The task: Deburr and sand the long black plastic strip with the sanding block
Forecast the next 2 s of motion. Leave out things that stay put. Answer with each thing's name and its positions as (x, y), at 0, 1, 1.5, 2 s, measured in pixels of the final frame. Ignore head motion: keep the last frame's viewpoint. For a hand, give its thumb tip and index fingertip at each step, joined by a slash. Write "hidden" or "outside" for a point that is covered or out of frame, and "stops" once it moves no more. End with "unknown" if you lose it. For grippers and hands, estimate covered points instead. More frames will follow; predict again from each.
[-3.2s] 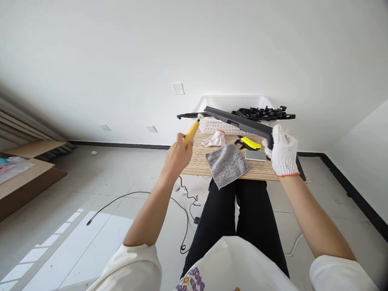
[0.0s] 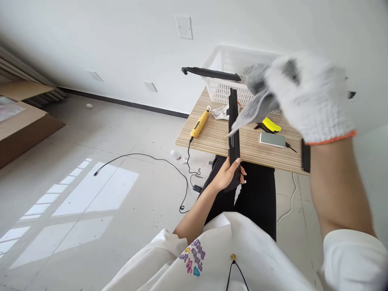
grey microfiber cloth: (258, 89) (229, 144) (232, 137) (225, 138)
left hand: (241, 158)/(239, 163) (246, 164)/(244, 174) (243, 163)/(240, 168) (243, 163)/(241, 171)
right hand: (266, 79)/(265, 91) (232, 140)/(236, 129) (234, 135)/(234, 132) (228, 139)/(232, 132)

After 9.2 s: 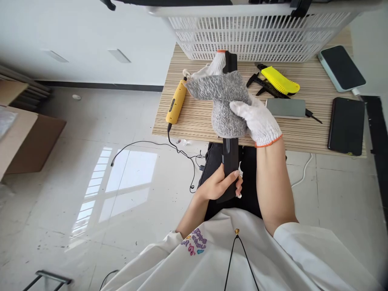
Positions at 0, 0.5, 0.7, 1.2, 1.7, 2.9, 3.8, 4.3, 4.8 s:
long black plastic strip: (230, 129) (227, 130) (227, 129) (229, 128) (228, 127) (220, 85) (225, 27) (232, 105) (232, 111)
grey microfiber cloth: (223, 99) (223, 96) (222, 108) (230, 97) (229, 103) (212, 72) (222, 33) (231, 31) (230, 50)
left hand: (240, 171)/(237, 184) (236, 168)/(232, 177) (237, 167)/(234, 179) (239, 169)/(235, 179) (239, 167)/(234, 178) (245, 121)/(241, 116) (235, 96)/(236, 117) (236, 98)/(236, 114) (254, 109)/(240, 121)
right hand: (232, 97)/(230, 97) (225, 108)/(222, 100) (226, 111)/(222, 114) (231, 108)/(224, 109) (230, 109)/(225, 113) (223, 73)/(214, 56) (225, 65)/(226, 64) (232, 61)/(234, 61) (227, 74)/(232, 61)

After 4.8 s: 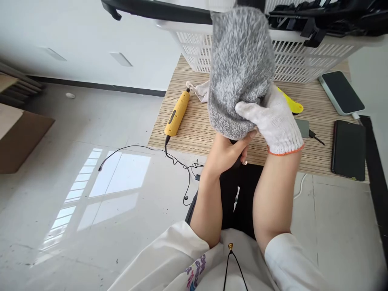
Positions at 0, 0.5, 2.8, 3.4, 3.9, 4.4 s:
long black plastic strip: (237, 130) (236, 136) (216, 72) (216, 73) (238, 77) (252, 30)
grey microfiber cloth: (240, 73) (226, 68) (216, 94) (216, 95) (236, 91) (245, 84)
left hand: (261, 132)/(245, 141) (252, 134)/(243, 146) (249, 132)/(244, 131) (246, 129)/(246, 119) (255, 139)/(247, 151) (265, 147)/(251, 161)
right hand: (235, 95)/(241, 82) (235, 86)/(236, 84) (227, 112)/(225, 94) (227, 113)/(223, 103) (241, 113)/(240, 109) (248, 111)/(246, 112)

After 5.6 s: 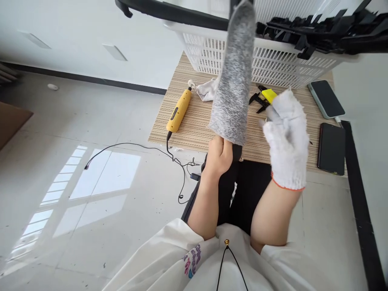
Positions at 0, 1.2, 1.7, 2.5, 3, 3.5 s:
long black plastic strip: (238, 73) (245, 73) (222, 61) (242, 56) (238, 56) (252, 76)
grey microfiber cloth: (234, 81) hidden (240, 145) (247, 95) (243, 109) (232, 94)
left hand: (233, 132)/(235, 146) (236, 132)/(230, 148) (220, 127)/(223, 145) (233, 130)/(235, 145) (229, 129)/(233, 143) (248, 137)/(245, 132)

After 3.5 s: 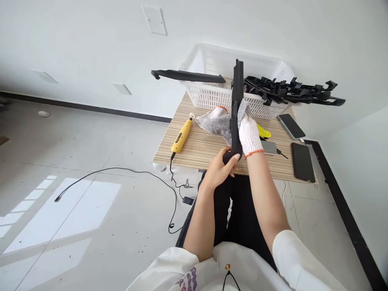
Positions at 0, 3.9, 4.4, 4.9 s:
long black plastic strip: (236, 113) (230, 92) (237, 104) (232, 103)
grey microfiber cloth: (223, 123) (235, 121) (237, 128) (251, 145)
left hand: (237, 153)/(235, 150) (233, 160)/(233, 145) (235, 164)/(239, 153) (237, 162)/(240, 149)
right hand: (240, 118)/(233, 111) (234, 128)/(236, 123) (239, 132)/(233, 134) (248, 163)/(240, 157)

